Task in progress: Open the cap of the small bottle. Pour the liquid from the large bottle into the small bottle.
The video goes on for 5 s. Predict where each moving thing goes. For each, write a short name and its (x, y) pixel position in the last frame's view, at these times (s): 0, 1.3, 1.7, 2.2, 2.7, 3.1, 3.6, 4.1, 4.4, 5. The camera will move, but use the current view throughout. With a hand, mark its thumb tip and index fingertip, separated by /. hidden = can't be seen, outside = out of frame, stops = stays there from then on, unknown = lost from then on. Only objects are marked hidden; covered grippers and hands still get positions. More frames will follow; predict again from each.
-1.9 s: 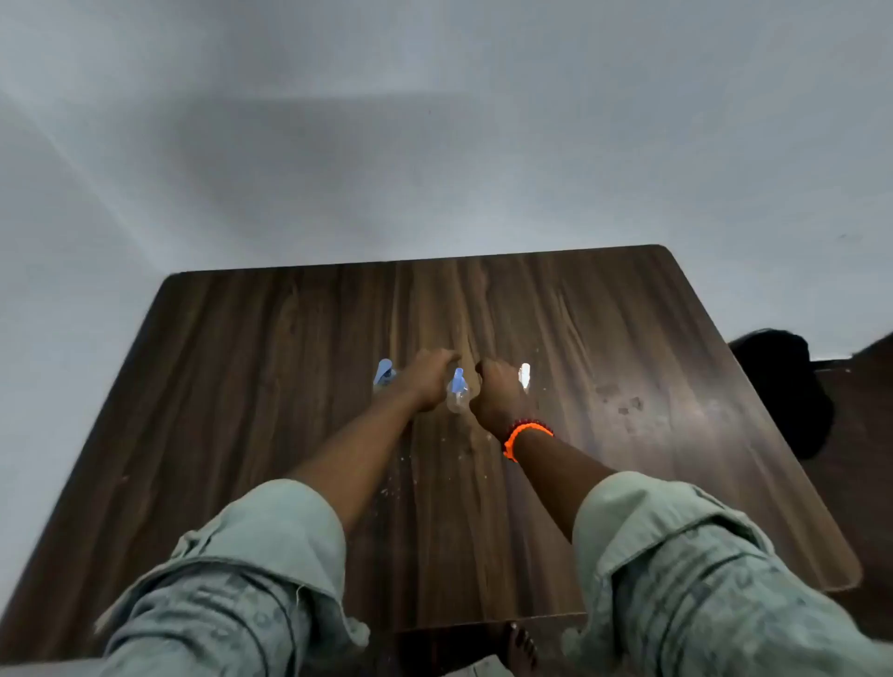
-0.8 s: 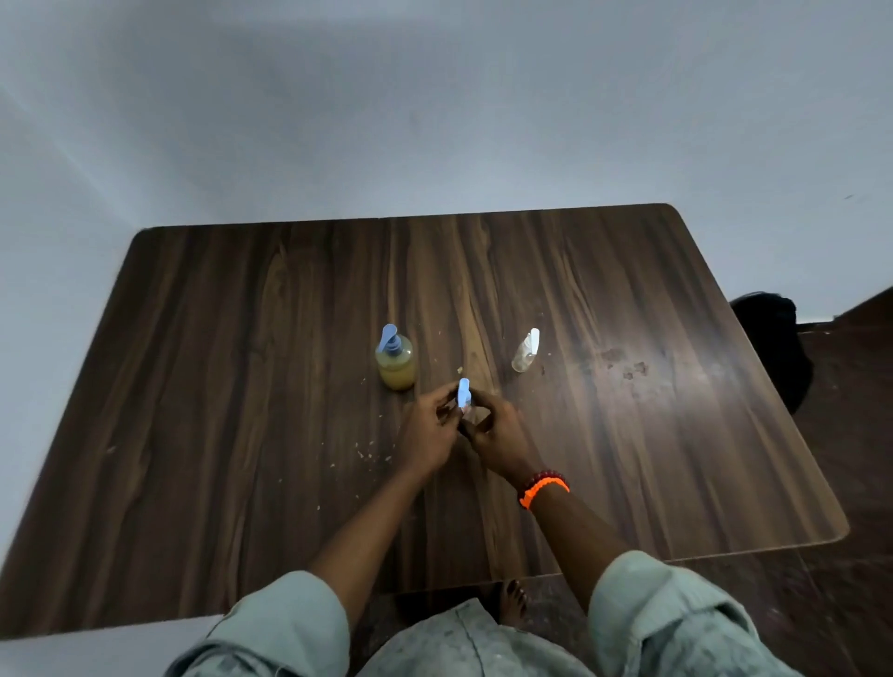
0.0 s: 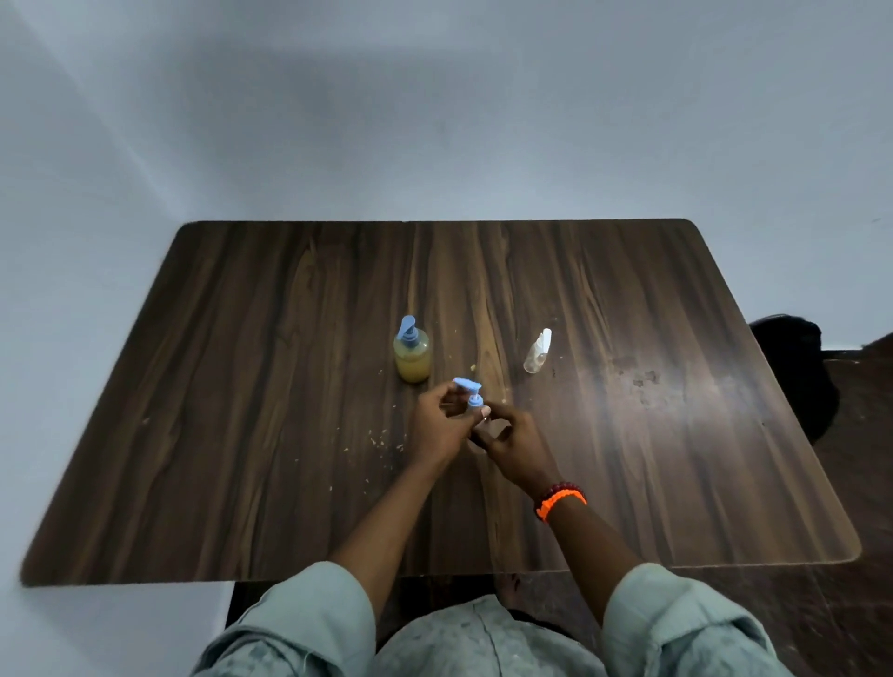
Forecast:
small clear plastic bottle: (483, 426) (484, 424) (476, 422) (450, 407) (405, 419) (410, 425) (453, 437) (460, 437) (460, 439) (449, 440)
blue pump head with dip tube: (474, 398) (405, 451) (396, 447) hidden hidden hidden (395, 448) stops
large pump bottle of yellow liquid: (412, 353) (412, 353) (412, 353) (412, 353) (412, 347) (435, 362) (516, 428) (518, 424) (513, 430) (487, 437)
left hand: (485, 411)/(474, 387) (417, 459)/(407, 470) (417, 447)/(402, 458) (453, 431)/(445, 399) (423, 430)/(407, 414) (423, 440)/(412, 419) (471, 454)/(452, 426) (471, 457)/(458, 425) (470, 462)/(460, 426) (458, 457)/(455, 426)
right hand: (471, 425)/(468, 411) (475, 425)/(485, 408) (464, 423)/(474, 406) (436, 414)/(446, 402) (411, 381)/(427, 327) (423, 388)/(432, 362) (492, 450)/(514, 408) (528, 393)/(500, 406) (519, 400)/(500, 417) (474, 394)/(472, 430)

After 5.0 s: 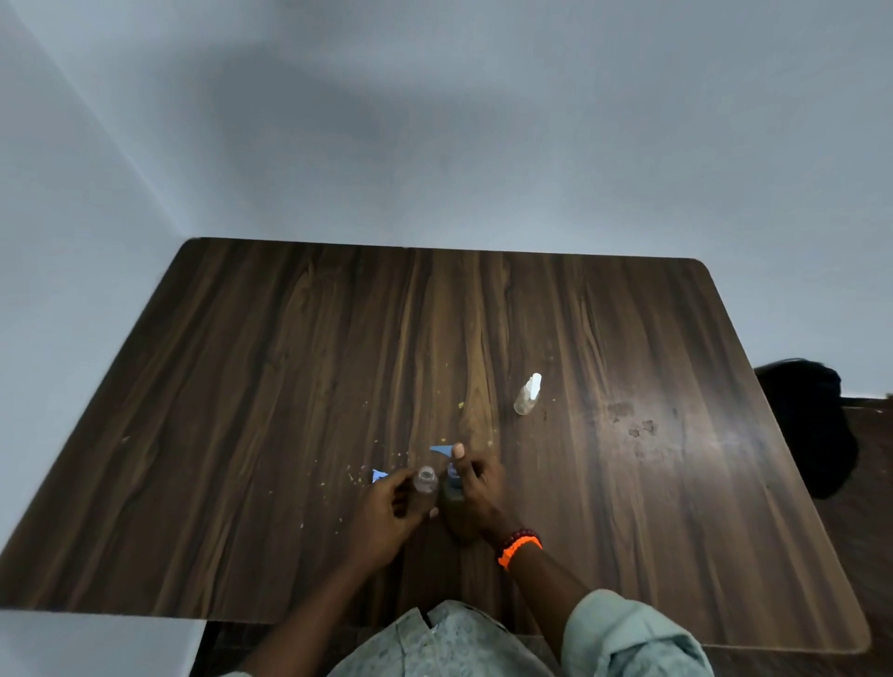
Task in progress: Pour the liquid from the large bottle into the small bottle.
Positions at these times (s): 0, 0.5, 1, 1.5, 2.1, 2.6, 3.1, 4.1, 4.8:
small clear plastic bottle: (424, 489) (437, 488) stops
large pump bottle of yellow liquid: (458, 497) (488, 529) (487, 540) stops
left hand: (433, 507)/(431, 475) (447, 504)/(446, 467) (453, 505)/(453, 467) stops
right hand: (449, 446)/(448, 481) (484, 467)/(483, 504) (475, 471)/(475, 509) (474, 478)/(475, 523) (477, 476)/(479, 529) stops

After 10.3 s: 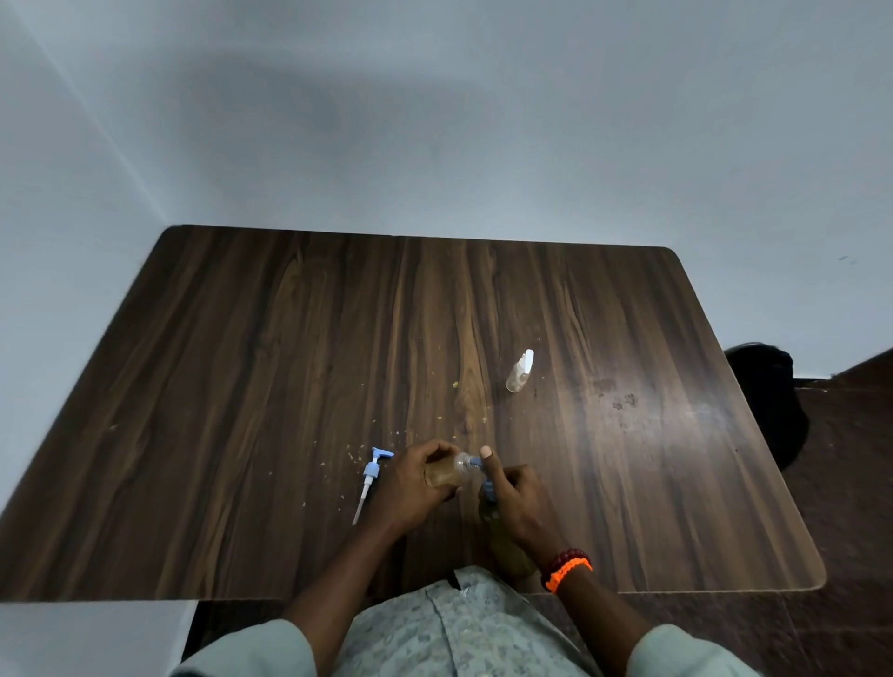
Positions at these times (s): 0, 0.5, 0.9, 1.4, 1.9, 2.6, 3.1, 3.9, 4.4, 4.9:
large pump bottle of yellow liquid: (497, 519) (498, 516) (497, 514) (497, 516) (498, 518) (499, 519) (501, 523) (507, 522) (511, 512) (514, 490)
right hand: (485, 453)/(484, 508) (484, 452)/(484, 500) (485, 448)/(483, 500) (484, 450)/(485, 498) (484, 452)/(487, 504) (487, 445)/(488, 494) (489, 450)/(487, 499) (490, 477)/(493, 491) (468, 532)/(508, 465) (489, 509)/(522, 431)

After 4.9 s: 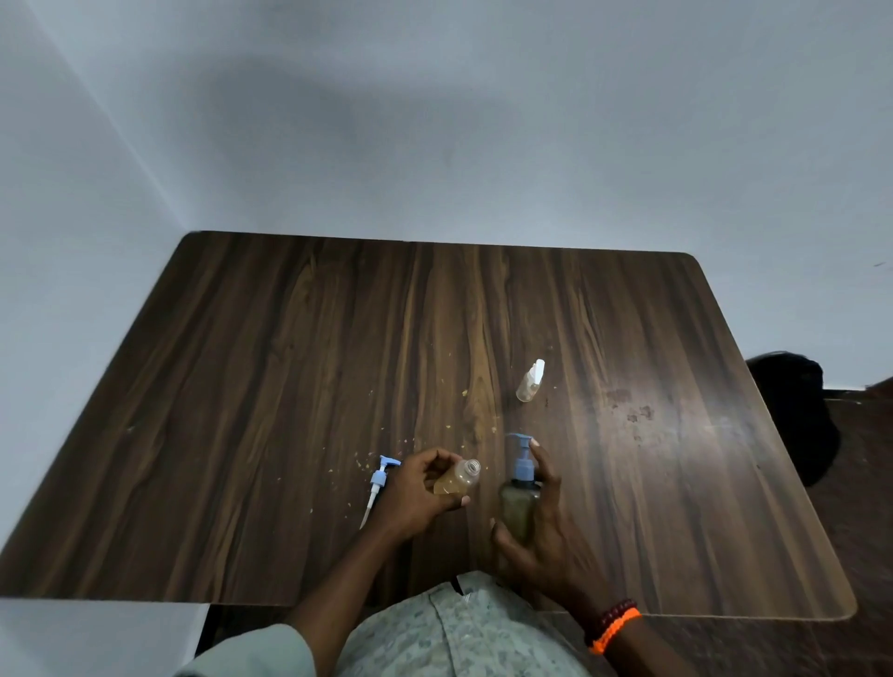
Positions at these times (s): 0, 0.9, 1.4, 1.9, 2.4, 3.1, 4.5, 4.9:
large pump bottle of yellow liquid: (520, 505) (499, 535) stops
right hand: (494, 524)/(530, 445) (468, 528)/(489, 472) (468, 536)/(490, 473) (469, 540)/(494, 472) (467, 544)/(491, 472) (469, 532)/(491, 470) stops

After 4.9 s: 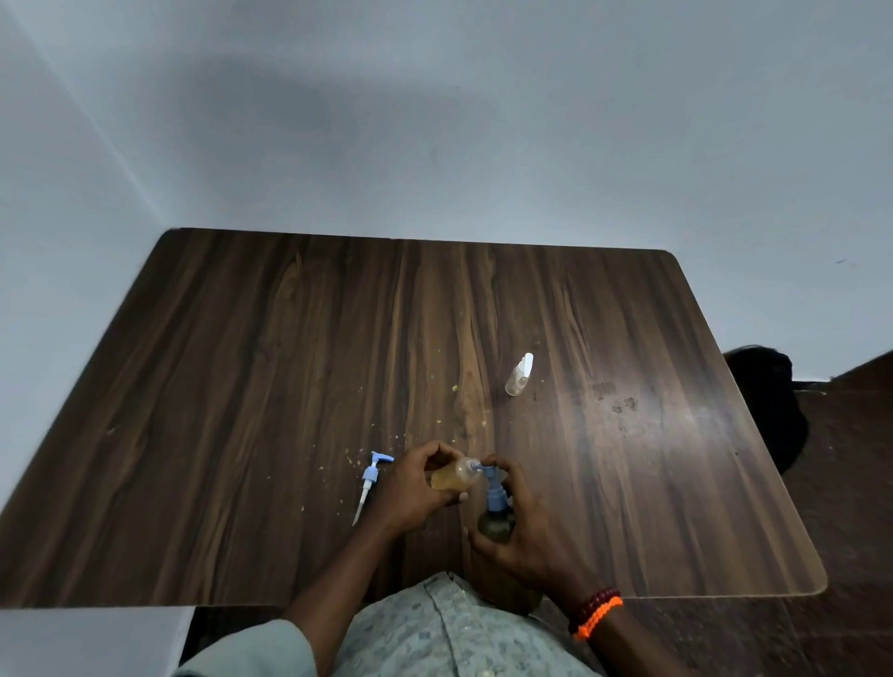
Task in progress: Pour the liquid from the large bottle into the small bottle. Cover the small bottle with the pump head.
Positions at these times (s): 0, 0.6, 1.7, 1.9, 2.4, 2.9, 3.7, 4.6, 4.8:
small clear plastic bottle: (453, 475) (454, 484) (453, 479) (452, 486) (454, 479) (454, 478) (421, 480) (437, 474) (440, 475)
large pump bottle of yellow liquid: (497, 529) (502, 533) (500, 532) (502, 535) (503, 530) (501, 530) (450, 404) (389, 379) (389, 379)
left hand: (467, 498)/(462, 464) (467, 505)/(462, 472) (467, 503)/(459, 468) (467, 507)/(460, 472) (468, 502)/(462, 466) (470, 503)/(461, 467) (430, 505)/(417, 474) (446, 491)/(436, 462) (451, 494)/(440, 463)
right hand: (466, 528)/(484, 462) (473, 522)/(488, 480) (470, 527)/(485, 469) (471, 522)/(487, 479) (473, 515)/(489, 471) (471, 524)/(486, 459) (437, 422)/(425, 382) (382, 393)/(372, 356) (384, 388)/(384, 329)

